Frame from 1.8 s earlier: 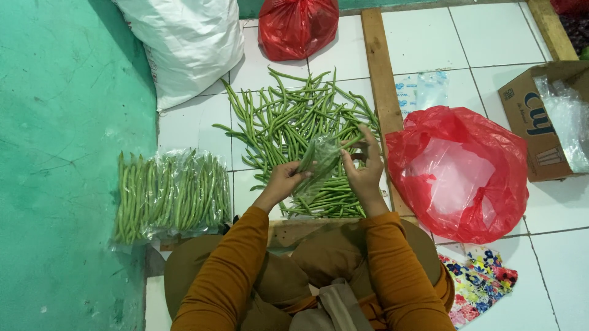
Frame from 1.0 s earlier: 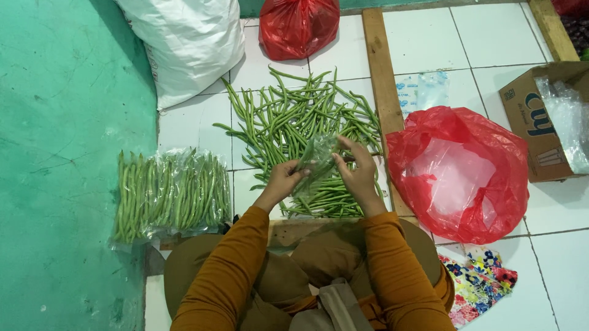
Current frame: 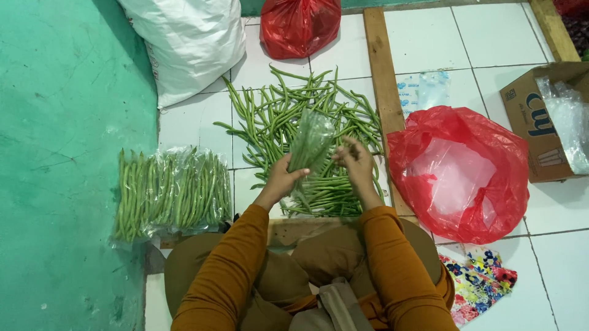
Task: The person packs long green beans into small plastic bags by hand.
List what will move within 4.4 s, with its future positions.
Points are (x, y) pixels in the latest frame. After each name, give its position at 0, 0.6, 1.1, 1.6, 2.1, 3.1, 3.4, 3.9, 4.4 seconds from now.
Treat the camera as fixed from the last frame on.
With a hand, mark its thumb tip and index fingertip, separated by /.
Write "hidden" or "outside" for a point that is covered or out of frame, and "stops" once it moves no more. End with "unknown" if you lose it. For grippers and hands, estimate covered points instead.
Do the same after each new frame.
clear plastic bag of green beans: (309, 149) (285, 146) (285, 146) (308, 154) (320, 167) stops
long green bean: hidden hidden hidden (384, 139) (406, 139) (375, 143) (351, 151) (337, 152) (324, 161)
left hand: (313, 171)/(306, 161) (290, 149)/(286, 146) (293, 153)/(285, 148) (310, 171)/(303, 165) (311, 183)/(311, 171) (315, 183)/(316, 167) (315, 178)/(316, 170) (315, 178)/(316, 168) (312, 174)/(313, 164)
right hand: (341, 147)/(344, 138) (322, 188)/(320, 182) (324, 169)/(326, 166) (398, 132)/(414, 127) (426, 133)/(450, 129) (389, 135)/(439, 124) (369, 140)/(394, 120) (360, 139)/(390, 119) (349, 139)/(345, 134)

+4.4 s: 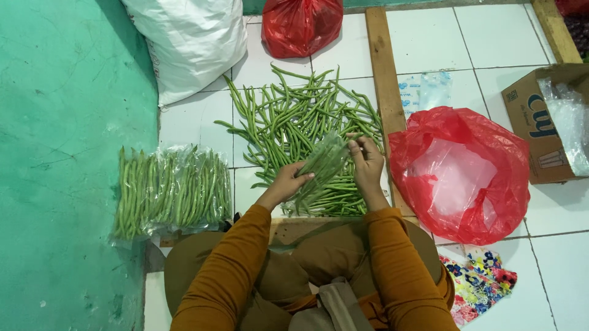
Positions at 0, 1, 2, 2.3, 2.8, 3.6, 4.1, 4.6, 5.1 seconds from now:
clear plastic bag of green beans: (321, 167) (316, 168) (291, 149) (291, 149) (290, 149) (292, 148) (305, 151) (314, 161) (319, 167)
long green bean: hidden hidden hidden hidden hidden hidden (378, 128) (373, 138) (354, 148)
left hand: (314, 174)/(315, 164) (311, 173)/(311, 164) (287, 147)/(285, 145) (288, 147)/(287, 145) (288, 148)/(285, 145) (290, 149)/(288, 146) (302, 160)/(299, 153) (310, 169)/(308, 160) (313, 171)/(313, 166)
right hand: (352, 139)/(347, 134) (344, 143)/(342, 136) (331, 170)/(333, 160) (332, 162)/(333, 158) (328, 163)/(332, 157) (358, 137)/(356, 138) (433, 135)/(432, 129) (428, 130)/(425, 126) (402, 127)/(398, 124)

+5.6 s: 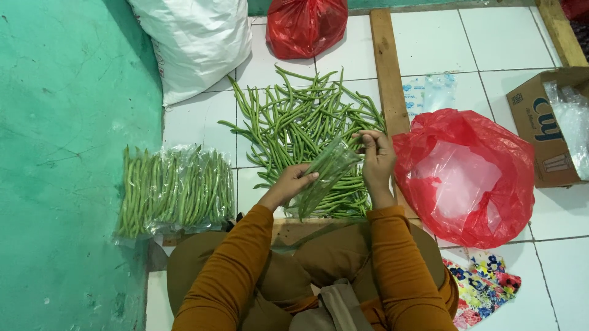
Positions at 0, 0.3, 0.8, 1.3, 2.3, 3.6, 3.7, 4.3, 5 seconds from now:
clear plastic bag of green beans: (325, 174) (324, 174) (319, 169) (307, 160) (312, 162) (323, 160) (324, 160) (296, 144) (281, 141)
left hand: (316, 175)/(319, 170) (317, 174)/(320, 169) (313, 166)/(315, 163) (305, 152)/(304, 149) (317, 169)/(308, 156) (320, 187)/(311, 156) (320, 188)/(311, 158) (309, 159)/(303, 159) (292, 155)/(288, 159)
right hand: (369, 134)/(363, 132) (344, 143)/(346, 136) (352, 138)/(352, 129) (309, 162)/(315, 161) (311, 165)/(314, 159) (315, 158)/(320, 154) (316, 156)/(320, 152) (336, 147)/(336, 141) (320, 175)/(323, 164)

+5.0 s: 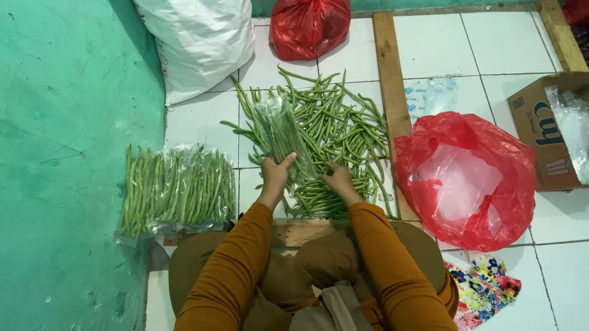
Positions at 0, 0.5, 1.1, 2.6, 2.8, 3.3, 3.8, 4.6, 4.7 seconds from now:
clear plastic bag of green beans: (283, 141) (287, 141) (299, 138) (314, 173) (308, 181) (302, 186) (301, 189) (309, 192) (307, 190)
long green bean: hidden hidden (375, 139) (347, 147) hidden hidden hidden hidden hidden
left hand: (294, 155)/(290, 159) (293, 153)/(291, 156) (305, 157)/(300, 157) (301, 182)/(305, 172) (298, 190)/(301, 180) (294, 186)/(296, 177) (297, 186)/(298, 179) (320, 206)/(314, 184) (316, 202)/(308, 185)
right hand: (321, 175)/(324, 164) (328, 159)/(331, 152) (373, 134)/(404, 132) (354, 141)/(397, 112) (335, 140)/(347, 127) (312, 164)/(316, 159) (311, 173)/(314, 169) (330, 159)/(332, 162) (325, 160)/(325, 162)

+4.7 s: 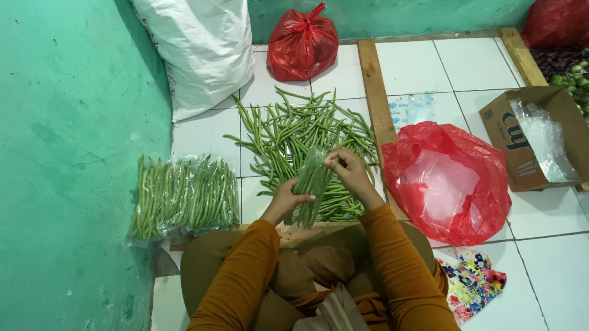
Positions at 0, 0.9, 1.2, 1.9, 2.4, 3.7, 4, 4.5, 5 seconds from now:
clear plastic bag of green beans: (309, 187) (292, 168) (286, 168) (287, 169) (307, 175) (317, 182) stops
long green bean: hidden hidden hidden hidden (394, 147) (331, 173) hidden hidden hidden
left hand: (317, 198)/(310, 185) (294, 177)/(288, 175) (292, 174)/(289, 173) (291, 173)/(289, 169) (305, 187)/(302, 183) (314, 191)/(310, 185) stops
right hand: (325, 159)/(325, 161) (333, 183)/(332, 176) (323, 195)/(322, 188) (334, 176)/(337, 172) (384, 148)/(391, 147) (344, 157)/(343, 160) (339, 162)/(341, 162) (339, 162)/(341, 151) (332, 170)/(334, 163)

